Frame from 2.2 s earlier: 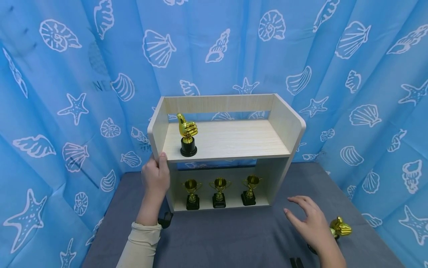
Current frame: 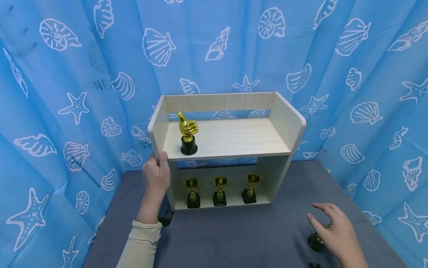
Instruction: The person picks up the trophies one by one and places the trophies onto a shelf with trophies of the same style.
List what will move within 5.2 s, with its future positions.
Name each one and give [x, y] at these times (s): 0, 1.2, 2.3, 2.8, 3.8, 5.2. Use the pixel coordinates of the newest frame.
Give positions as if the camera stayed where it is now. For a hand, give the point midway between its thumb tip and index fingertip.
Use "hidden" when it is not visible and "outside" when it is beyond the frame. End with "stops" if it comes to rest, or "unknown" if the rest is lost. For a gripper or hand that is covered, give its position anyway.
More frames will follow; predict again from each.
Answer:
right hand: [313, 210] [322, 216] [324, 220] [324, 225] stops

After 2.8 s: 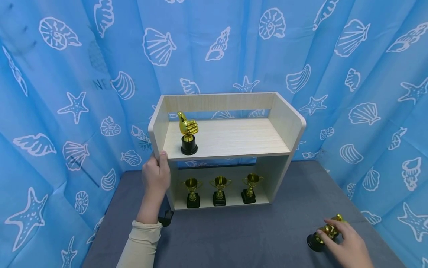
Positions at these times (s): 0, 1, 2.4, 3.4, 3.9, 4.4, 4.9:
gold thumbs-up trophy with black base: [320, 237] [320, 236] [319, 235] [315, 233] [313, 232] [308, 230] [306, 228]
right hand: [324, 225] [325, 228] [324, 226] [323, 225] [319, 223] [311, 220] [310, 218]

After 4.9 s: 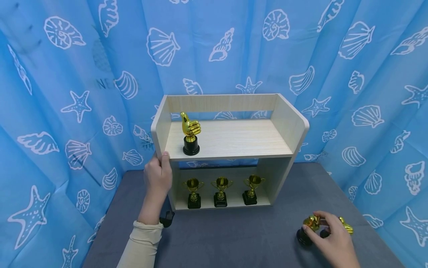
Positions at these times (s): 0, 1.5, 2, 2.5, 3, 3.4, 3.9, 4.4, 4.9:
gold thumbs-up trophy with black base: [308, 230] [303, 219] [302, 216] [300, 212] stops
right hand: [312, 220] [309, 208] [308, 205] [306, 202] stops

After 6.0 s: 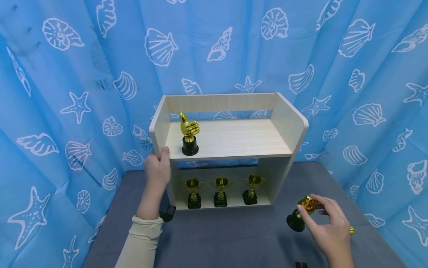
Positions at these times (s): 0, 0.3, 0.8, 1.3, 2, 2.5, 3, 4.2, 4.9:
gold thumbs-up trophy with black base: [302, 213] [301, 212] [299, 208] [295, 204] [292, 200] [287, 195] [285, 194] [278, 192] [274, 191]
right hand: [308, 201] [307, 200] [306, 197] [302, 193] [298, 190] [293, 187] [290, 186] [284, 183] [281, 182]

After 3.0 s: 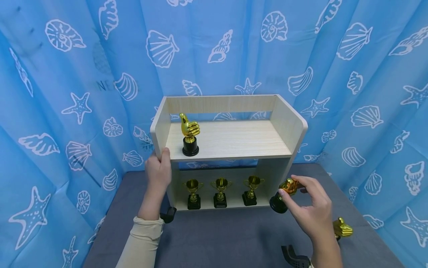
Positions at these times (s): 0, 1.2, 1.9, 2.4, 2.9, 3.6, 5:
gold thumbs-up trophy with black base: [284, 194] [277, 192] [274, 192] [273, 191] [272, 190] [271, 191] [267, 186]
right hand: [290, 186] [283, 184] [280, 182] [278, 181] [278, 181] [277, 181] [272, 177]

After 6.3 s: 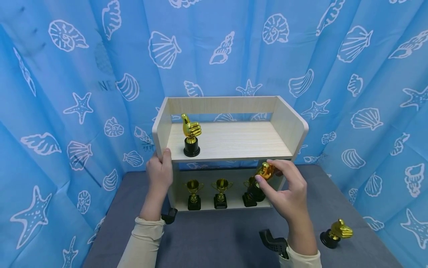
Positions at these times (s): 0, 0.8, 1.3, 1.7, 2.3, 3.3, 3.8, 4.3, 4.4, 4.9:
gold thumbs-up trophy with black base: [261, 180] [262, 177] [261, 175] [260, 173] [258, 171] [255, 167] [255, 163] [255, 159] [255, 158] [255, 153]
right hand: [266, 172] [268, 168] [267, 166] [266, 164] [264, 161] [260, 157] [261, 152] [262, 148] [262, 147] [261, 142]

